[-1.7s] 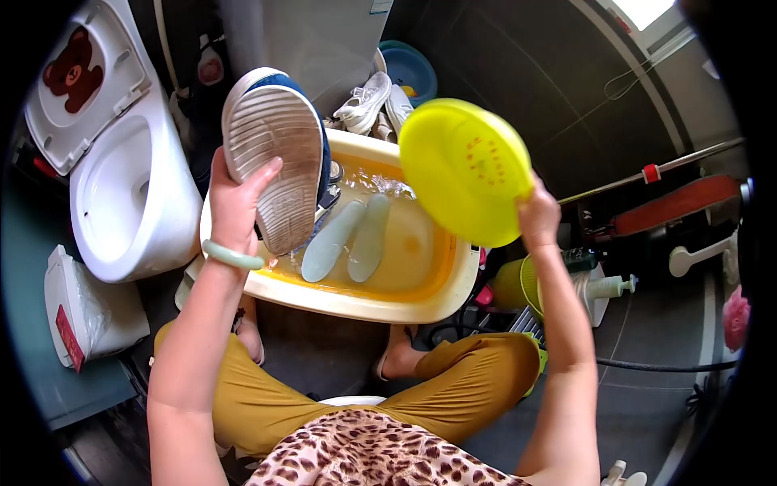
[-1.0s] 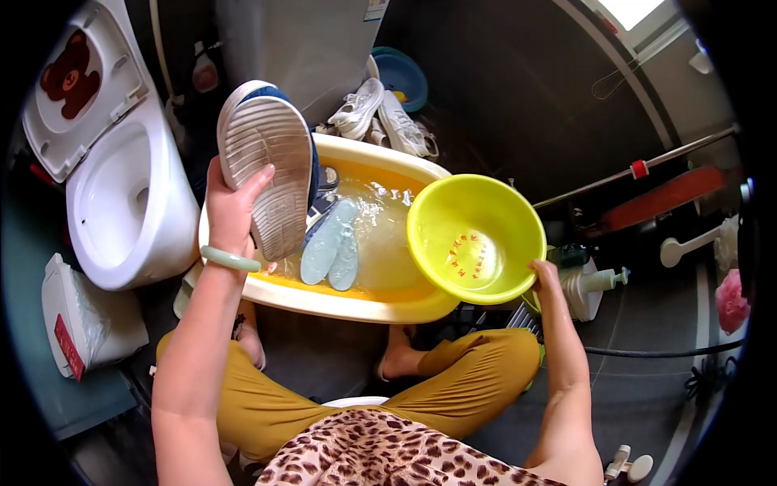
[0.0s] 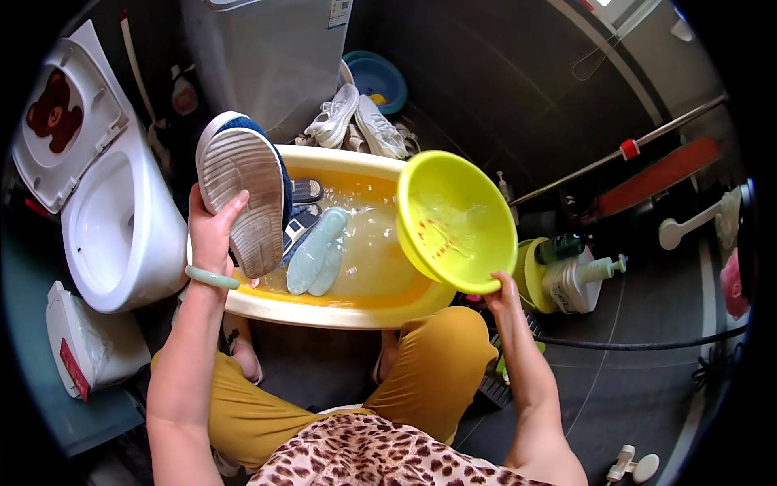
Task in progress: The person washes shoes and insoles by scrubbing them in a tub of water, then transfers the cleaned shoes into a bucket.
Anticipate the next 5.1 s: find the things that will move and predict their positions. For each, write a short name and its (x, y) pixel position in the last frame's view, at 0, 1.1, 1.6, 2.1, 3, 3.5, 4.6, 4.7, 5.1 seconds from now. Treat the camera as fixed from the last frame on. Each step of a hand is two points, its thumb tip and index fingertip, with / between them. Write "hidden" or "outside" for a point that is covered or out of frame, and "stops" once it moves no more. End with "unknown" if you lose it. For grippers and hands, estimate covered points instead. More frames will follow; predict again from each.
pair of blue slippers with white soles: (244, 194) (243, 186) (242, 180) (240, 184) (243, 193) (245, 186) (224, 179) stops
lime green plastic basin: (456, 222) (507, 164) (485, 153) (501, 120) (485, 200) (476, 220) (444, 168) stops
left hand: (235, 171)/(213, 156) (235, 172)/(213, 155) (236, 171)/(211, 153) (233, 169)/(210, 152) (234, 174)/(211, 154) (239, 165)/(215, 152) (204, 161)/(186, 155) stops
right hand: (482, 253)/(478, 248) (529, 185)/(527, 183) (500, 127)/(504, 117) (532, 115)/(537, 100) (507, 236)/(505, 229) (511, 240)/(509, 233) (471, 132)/(464, 94) stops

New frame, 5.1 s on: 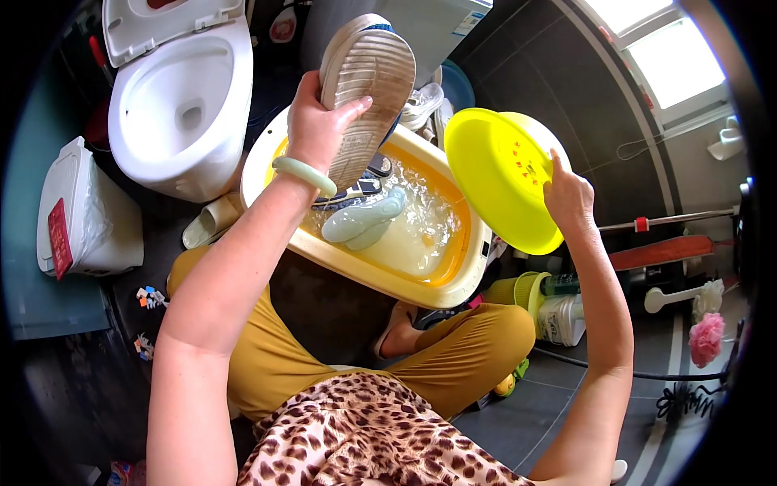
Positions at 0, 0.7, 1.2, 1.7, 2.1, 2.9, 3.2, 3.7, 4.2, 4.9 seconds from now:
pair of blue slippers with white soles: (367, 100) (368, 97) (363, 97) (352, 122) outside (164, 431) (188, 464) (224, 463) hidden hidden
lime green plastic basin: (507, 180) (494, 189) (473, 192) (409, 161) (361, 26) (156, 431) (184, 471) (217, 465) (201, 461) hidden
navy fuzzy slipper with dark sole: (380, 164) (380, 164) (380, 164) (380, 164) (380, 164) (380, 164) (380, 164) (380, 164) (380, 164) (344, 146)
left hand: (357, 79)/(334, 61) (361, 83)/(337, 67) (360, 79)/(335, 65) (353, 91)/(339, 78) outside/(134, 3) (138, 436)/(131, 432) (168, 467)/(156, 461) (184, 443)/(185, 445) (85, 266)/(76, 252) (324, 202)/(337, 180)
right hand: (540, 160)/(544, 131) (527, 169)/(533, 139) (519, 173)/(526, 156) (460, 195)/(462, 188) (455, 89)/(444, 76) (160, 378)/(157, 364) (178, 426)/(179, 412) (261, 147)/(247, 135) (509, 210)/(501, 201) (352, 149)/(345, 132)

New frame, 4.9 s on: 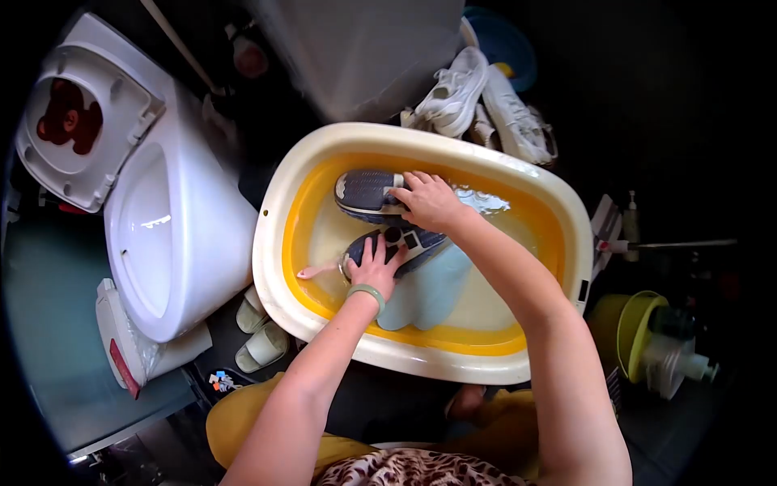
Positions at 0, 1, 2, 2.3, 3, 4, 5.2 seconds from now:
navy fuzzy slipper with dark sole: (382, 197) (446, 248) (462, 250) (459, 244) (416, 253) (399, 254) (408, 240)
navy fuzzy slipper with dark sole: (393, 249) (378, 254) (373, 206) (380, 212) (387, 208) (430, 237) (440, 229)
left hand: (380, 261)/(391, 229) (383, 237)/(379, 238) (379, 181)/(355, 195) (385, 187)/(363, 190) (419, 248)/(411, 239) (402, 235)/(369, 227) (419, 246)/(386, 218)
right hand: (397, 192)/(382, 170) (450, 257)/(456, 220) (457, 274)/(475, 233) (454, 261)/(467, 223) (415, 267)/(422, 231) (449, 252)/(445, 214) (421, 243)/(441, 208)

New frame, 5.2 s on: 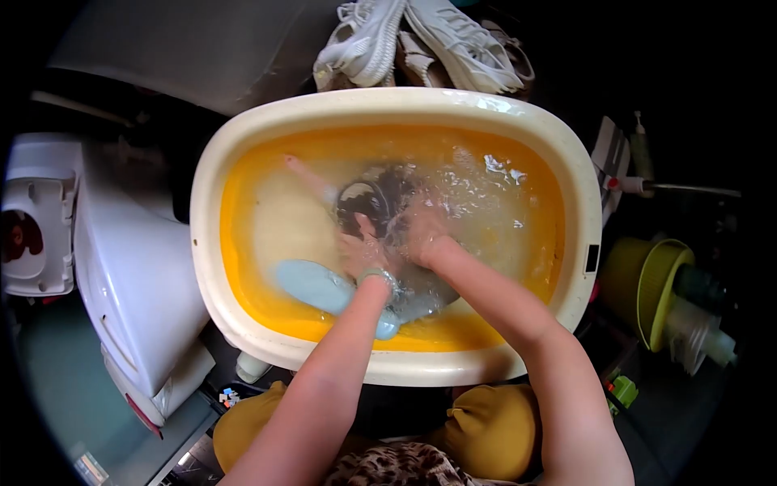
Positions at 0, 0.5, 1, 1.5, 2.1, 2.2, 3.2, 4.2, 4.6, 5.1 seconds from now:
navy fuzzy slipper with dark sole: (368, 221) (364, 248) (375, 257) (398, 255) (393, 223) (391, 222) (338, 274) (371, 243) (373, 271) (336, 285)
navy fuzzy slipper with dark sole: (403, 200) (420, 218) (443, 256) (435, 265) (451, 210) (449, 211) (507, 264) (469, 228) (476, 240) (518, 253)
left hand: (386, 223)/(340, 199) (375, 238)/(328, 191) (389, 251)/(328, 191) (388, 237)/(392, 212) (409, 217)/(377, 182) (406, 214)/(377, 182) (356, 256)/(296, 195) (384, 245)/(360, 204) (376, 251)/(359, 196) (344, 271)/(303, 203)
right hand: (384, 221)/(403, 172) (423, 233)/(439, 181) (450, 271)/(453, 177) (415, 274)/(424, 204) (442, 228)/(455, 180) (441, 229)/(448, 184) (493, 258)/(509, 193) (461, 230)/(465, 208) (472, 247)/(475, 216) (515, 247)/(526, 194)

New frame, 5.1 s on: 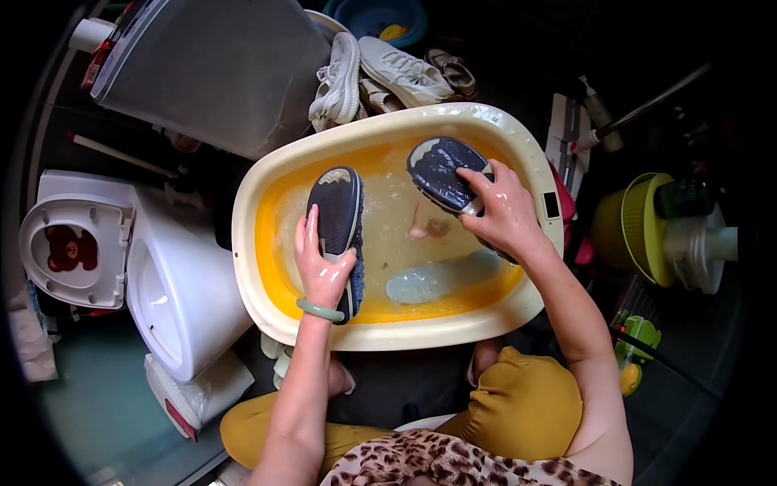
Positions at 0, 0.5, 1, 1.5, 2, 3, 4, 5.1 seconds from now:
navy fuzzy slipper with dark sole: (335, 243) (357, 241) (378, 226) (378, 249) (356, 233) (375, 238) (378, 219) (390, 230)
navy fuzzy slipper with dark sole: (464, 194) (455, 208) (455, 209) (463, 221) (476, 202) (476, 215) (456, 203) (460, 226)
left hand: (340, 235)/(305, 187) (362, 240)/(341, 202) (379, 212)/(355, 195) (368, 244)/(354, 204) (358, 228)/(324, 189) (373, 229)/(345, 193) (376, 221)/(364, 179) (390, 216)/(358, 178)
right hand: (462, 193)/(455, 151) (447, 215)/(445, 178) (444, 211)/(448, 186) (454, 216)/(458, 176) (463, 198)/(474, 154) (451, 208)/(457, 177) (446, 209)/(441, 167) (450, 222)/(449, 174)

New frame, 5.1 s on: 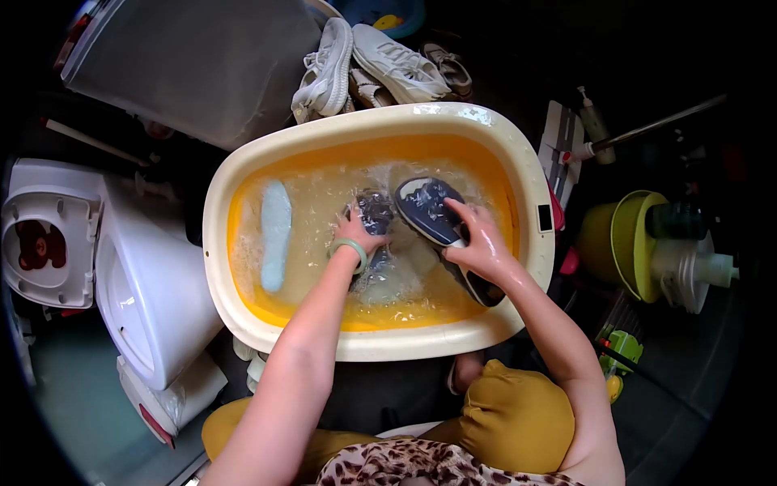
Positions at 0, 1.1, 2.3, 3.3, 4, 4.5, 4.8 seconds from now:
navy fuzzy slipper with dark sole: (370, 233) (347, 232) (356, 253) (353, 232) (361, 244) (303, 232) (325, 240)
navy fuzzy slipper with dark sole: (449, 237) (448, 211) (450, 226) (429, 214) (465, 235) (464, 201) (440, 216)
left hand: (371, 219)/(339, 177) (358, 233)/(319, 193) (361, 248)/(324, 198) (361, 228)/(337, 192) (359, 235)/(329, 186) (317, 231)/(249, 175) (333, 235)/(290, 185)
right hand: (438, 233)/(440, 181) (440, 211)/(440, 163) (440, 215)/(442, 166) (420, 222)/(412, 182) (434, 215)/(436, 182) (458, 198)/(461, 140) (435, 208)/(437, 159)

